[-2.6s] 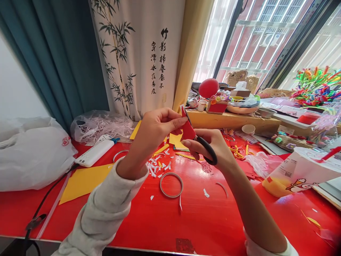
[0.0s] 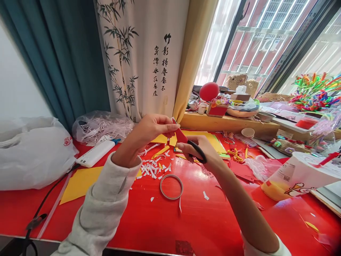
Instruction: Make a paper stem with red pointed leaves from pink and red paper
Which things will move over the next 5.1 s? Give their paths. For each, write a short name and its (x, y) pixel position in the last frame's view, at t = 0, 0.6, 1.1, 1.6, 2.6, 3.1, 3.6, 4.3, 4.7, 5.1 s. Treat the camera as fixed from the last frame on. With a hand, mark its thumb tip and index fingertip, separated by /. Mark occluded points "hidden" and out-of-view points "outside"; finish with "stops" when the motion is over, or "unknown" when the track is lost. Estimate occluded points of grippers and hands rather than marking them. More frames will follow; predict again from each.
black-handled scissors: (189, 142) (185, 142) (186, 144) (193, 159) (190, 157) (189, 164) (188, 165) (187, 168) (189, 166) (191, 165)
small red paper piece: (180, 134) (175, 139) (166, 140) (159, 162) (177, 185) hidden hidden hidden hidden hidden
left hand: (183, 126)/(175, 132) (179, 129)/(174, 134) (175, 132)/(171, 135) (169, 161)/(165, 165) (182, 185)/(181, 186) (178, 171)/(179, 167) (175, 171)/(177, 169) (173, 168)/(174, 168) (156, 161)/(157, 161) (155, 161)/(155, 160)
right hand: (174, 146)/(189, 155) (178, 145)/(181, 156) (185, 148)/(174, 148) (198, 176)/(184, 153) (188, 166)/(192, 144) (187, 173)/(191, 151) (187, 175)/(188, 153) (188, 177)/(185, 156) (192, 174)/(188, 154) (190, 174)/(190, 153)

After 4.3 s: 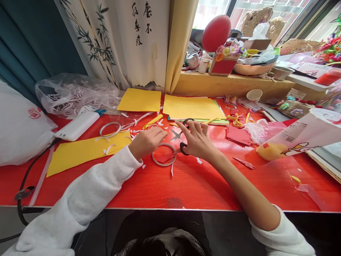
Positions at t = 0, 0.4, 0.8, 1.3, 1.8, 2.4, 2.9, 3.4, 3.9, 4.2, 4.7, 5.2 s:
black-handled scissors: (180, 135) (182, 133) (184, 132) (185, 132) (186, 131) (190, 131) (188, 132) (179, 139) (185, 137) (185, 136) (185, 135) (187, 133)
left hand: (164, 136)/(165, 136) (147, 131)/(148, 130) (146, 131)/(146, 130) (146, 134)/(147, 134) (150, 129)/(149, 127) (171, 145)/(172, 143) (174, 143)/(169, 141) (171, 141)/(167, 139) (171, 140)/(165, 134) (173, 143)/(167, 140) stops
right hand: (181, 144)/(178, 122) (185, 141)/(182, 120) (183, 141)/(184, 119) (183, 141)/(184, 120) (185, 138)/(186, 119) (179, 135)/(181, 128) (179, 134)/(179, 130) (171, 153)/(168, 137) (172, 147)/(175, 135) (172, 147)/(174, 135) (172, 148)/(174, 139) (176, 145)/(176, 137)

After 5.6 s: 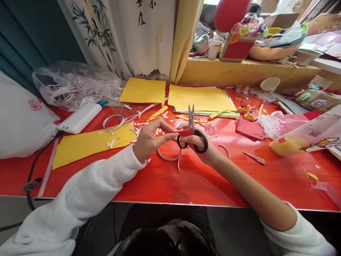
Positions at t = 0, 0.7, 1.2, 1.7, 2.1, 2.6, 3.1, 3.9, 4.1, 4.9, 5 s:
black-handled scissors: (191, 127) (193, 126) (187, 134) (194, 126) (190, 129) (194, 126) (185, 135) (184, 136) stops
small red paper piece: (183, 133) (181, 134) (176, 137) (175, 129) (176, 134) (175, 128) (164, 116) (165, 119) (164, 119) stops
left hand: (178, 135)/(172, 134) (178, 138)/(174, 134) (178, 132)/(181, 128) (176, 129)/(176, 124) (176, 136)/(176, 132) (174, 125)/(170, 125) (164, 115)/(162, 117) (167, 117)/(164, 119) stops
right hand: (181, 139)/(179, 132) (185, 131)/(182, 137) (177, 142)/(179, 144) (182, 133)/(182, 127) (180, 141)/(178, 129) (181, 135)/(181, 125) (176, 141)/(174, 137) (175, 145)/(173, 139) stops

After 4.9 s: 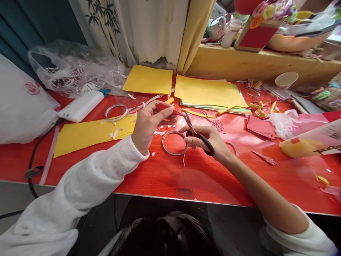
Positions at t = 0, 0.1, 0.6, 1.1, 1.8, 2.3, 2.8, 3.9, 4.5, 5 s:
black-handled scissors: (193, 132) (193, 132) (194, 132) (194, 131) (194, 131) (193, 132) (190, 134) (190, 134) (191, 134) (207, 120)
right hand: (182, 140)/(179, 134) (183, 139)/(179, 134) (183, 138)/(179, 134) (184, 138)/(181, 137) (185, 138)/(184, 140) (184, 139)/(187, 142) (181, 143)/(186, 144) (181, 143)/(189, 145) (186, 140)/(188, 145) (191, 130)/(193, 118)

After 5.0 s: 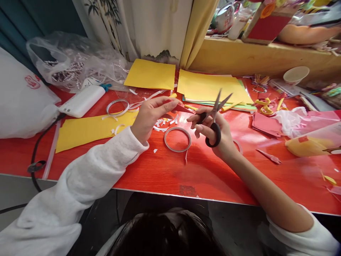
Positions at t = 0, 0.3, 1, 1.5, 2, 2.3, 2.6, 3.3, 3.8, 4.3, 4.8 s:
black-handled scissors: (213, 116) (224, 114) (206, 120) (195, 121) (192, 125) (191, 125) (194, 121) (198, 120) stops
small red paper piece: (180, 107) (189, 120) (180, 113) (180, 116) hidden hidden hidden hidden hidden hidden hidden
left hand: (179, 103)/(180, 105) (193, 124)/(189, 119) (186, 113)/(182, 120) (184, 123)/(184, 121) (179, 122)/(178, 123) (178, 122)/(177, 122) (176, 114)/(176, 114) (156, 109)/(155, 111) (154, 111)/(156, 113) (149, 109)/(148, 114) (154, 107)/(157, 109)
right hand: (195, 127)/(197, 114) (200, 118)/(209, 109) (200, 123)/(199, 115) (208, 121)/(200, 115) (203, 123)/(197, 118) (203, 124)/(196, 120) (204, 123)/(199, 117) (207, 121)/(203, 116) stops

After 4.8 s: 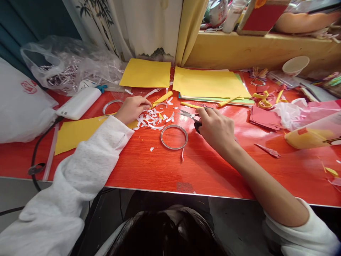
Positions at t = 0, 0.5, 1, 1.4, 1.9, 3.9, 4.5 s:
black-handled scissors: (193, 117) (194, 117) (194, 117) (194, 117) (194, 117) (194, 117) (213, 109)
right hand: (203, 119)/(198, 113) (202, 119)/(198, 113) (201, 119)/(198, 114) (203, 119)/(198, 114) (203, 120)/(197, 113) (201, 120)/(197, 114) (193, 118)/(194, 106)

